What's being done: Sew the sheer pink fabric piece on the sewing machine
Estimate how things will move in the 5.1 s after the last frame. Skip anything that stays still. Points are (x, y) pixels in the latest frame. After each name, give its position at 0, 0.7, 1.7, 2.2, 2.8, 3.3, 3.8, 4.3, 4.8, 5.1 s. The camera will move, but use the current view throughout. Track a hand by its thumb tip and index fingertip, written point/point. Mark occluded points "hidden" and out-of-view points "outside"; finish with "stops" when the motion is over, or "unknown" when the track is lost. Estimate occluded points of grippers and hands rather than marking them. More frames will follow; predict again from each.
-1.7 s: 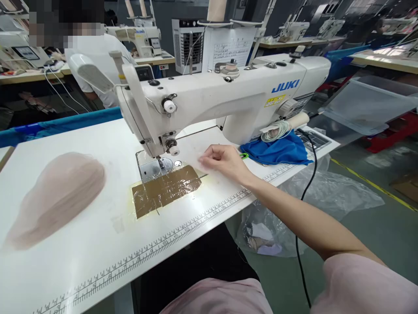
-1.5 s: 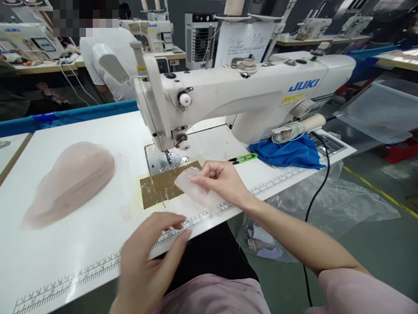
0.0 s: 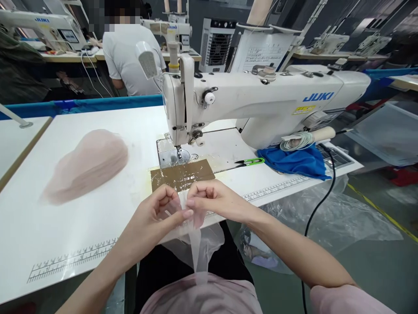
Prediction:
sheer pink fabric piece: (194, 234) (195, 200) (192, 190) (193, 191) (193, 191) (192, 189) (196, 201) (197, 218) (188, 195) (190, 188)
left hand: (192, 205)/(178, 207) (179, 169)/(183, 173) (176, 167)/(176, 171) (177, 168)/(178, 169) (178, 168)/(180, 168) (177, 169)/(175, 171) (182, 175)/(189, 170) (189, 191)/(188, 201) (180, 175)/(175, 174) (179, 172)/(184, 167)
right hand: (186, 202)/(190, 208) (187, 172)/(187, 173) (184, 168)/(182, 166) (185, 169)/(183, 167) (186, 170)/(183, 169) (186, 167)/(182, 168) (191, 179)/(192, 187) (201, 194)/(202, 201) (183, 164)/(182, 168) (184, 161)/(183, 165)

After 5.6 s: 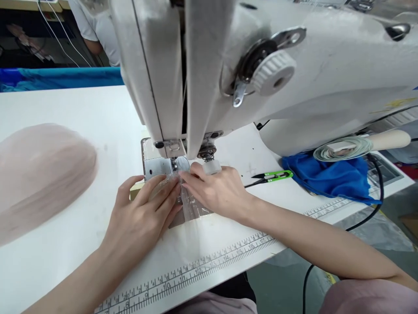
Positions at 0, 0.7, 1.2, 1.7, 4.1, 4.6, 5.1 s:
sheer pink fabric piece: (191, 218) (193, 211) (191, 209) (190, 202) (186, 191) (180, 193) (182, 192)
left hand: (176, 198)/(182, 183) (178, 196)/(180, 179) (177, 196)/(179, 178) (178, 197)/(179, 175) (176, 195)/(156, 217) (175, 224)/(187, 204) (174, 219)/(185, 198)
right hand: (187, 179)/(185, 176) (186, 175)/(186, 171) (186, 173)/(185, 168) (187, 171)/(189, 168) (200, 184)/(193, 188) (198, 201)/(198, 206) (197, 194)/(194, 200)

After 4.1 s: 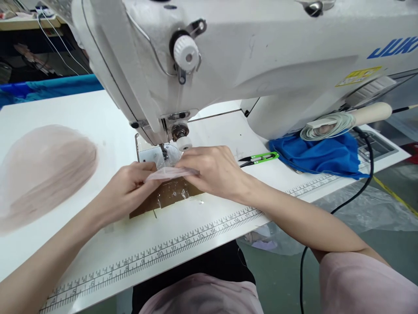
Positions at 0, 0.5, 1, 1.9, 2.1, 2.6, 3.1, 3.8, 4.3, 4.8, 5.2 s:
sheer pink fabric piece: (172, 173) (169, 176) (171, 176) (168, 169) (166, 169) (166, 162) (169, 169) (167, 163) (166, 164) (165, 161) (167, 160)
left hand: (161, 175)/(146, 196) (163, 201)/(174, 185) (163, 198)/(173, 180) (157, 177)/(164, 167) (156, 179)/(162, 175) (161, 162)/(156, 182) (162, 182)/(169, 173) (160, 173)/(168, 164) (158, 175)/(166, 167) (157, 171)/(165, 165) (157, 169)/(165, 161)
right hand: (184, 166)/(179, 171) (185, 182)/(186, 187) (184, 176)/(182, 183) (173, 165)/(171, 167) (178, 167)/(171, 173) (173, 160)/(170, 162) (178, 169)/(175, 176) (178, 162)/(172, 168) (176, 162)/(170, 167) (179, 160)/(172, 165) (181, 157)/(172, 162)

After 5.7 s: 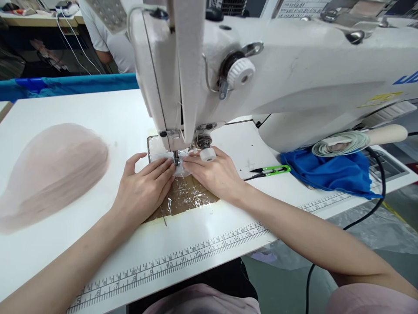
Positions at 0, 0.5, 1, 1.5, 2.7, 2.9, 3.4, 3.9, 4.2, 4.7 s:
sheer pink fabric piece: (179, 165) (173, 166) (176, 186) (183, 185) (185, 184) (183, 186) (184, 184) (184, 184) (184, 183) (185, 179)
left hand: (171, 175)/(178, 167) (170, 179)/(165, 178) (167, 179)/(176, 173) (176, 184)/(180, 171) (185, 198)/(181, 170) (181, 208)/(184, 184) (175, 194)/(181, 177) (174, 194)/(179, 179) (173, 191)/(179, 177) (176, 194)/(184, 179)
right hand: (193, 164)/(185, 167) (195, 168)/(178, 174) (196, 171)/(185, 177) (189, 170)/(186, 164) (190, 171)/(182, 167) (184, 195)/(186, 183) (192, 183)/(190, 189) (193, 185)/(192, 191) (193, 183)/(191, 190) (192, 178)/(189, 184)

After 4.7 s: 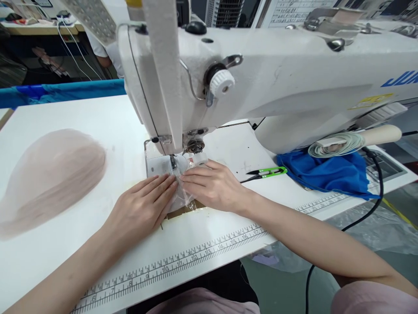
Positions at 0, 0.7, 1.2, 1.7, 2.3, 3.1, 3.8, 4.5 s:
sheer pink fabric piece: (180, 182) (176, 175) (176, 171) (175, 169) (175, 166) (172, 165) (176, 195) (198, 240)
left hand: (172, 198)/(179, 182) (169, 192)/(176, 177) (168, 189)/(173, 176) (172, 196)/(173, 179) (172, 188)/(171, 170) (163, 177)/(159, 159) (168, 189)/(156, 190) (178, 192)/(172, 199)
right hand: (187, 181)/(185, 187) (185, 180)/(181, 183) (186, 176)/(180, 180) (191, 178)/(179, 179) (190, 171)/(179, 172) (199, 167)/(185, 171) (198, 195)/(188, 203) (177, 199)/(190, 200)

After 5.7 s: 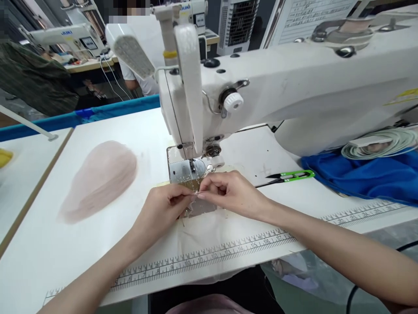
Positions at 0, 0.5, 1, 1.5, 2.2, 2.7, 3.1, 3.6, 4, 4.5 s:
left hand: (193, 195)/(196, 200) (193, 197)/(200, 195) (190, 194)/(196, 192) (189, 194)/(196, 187) (189, 195)/(195, 190) (189, 195)/(194, 187) (187, 195)/(189, 191) stops

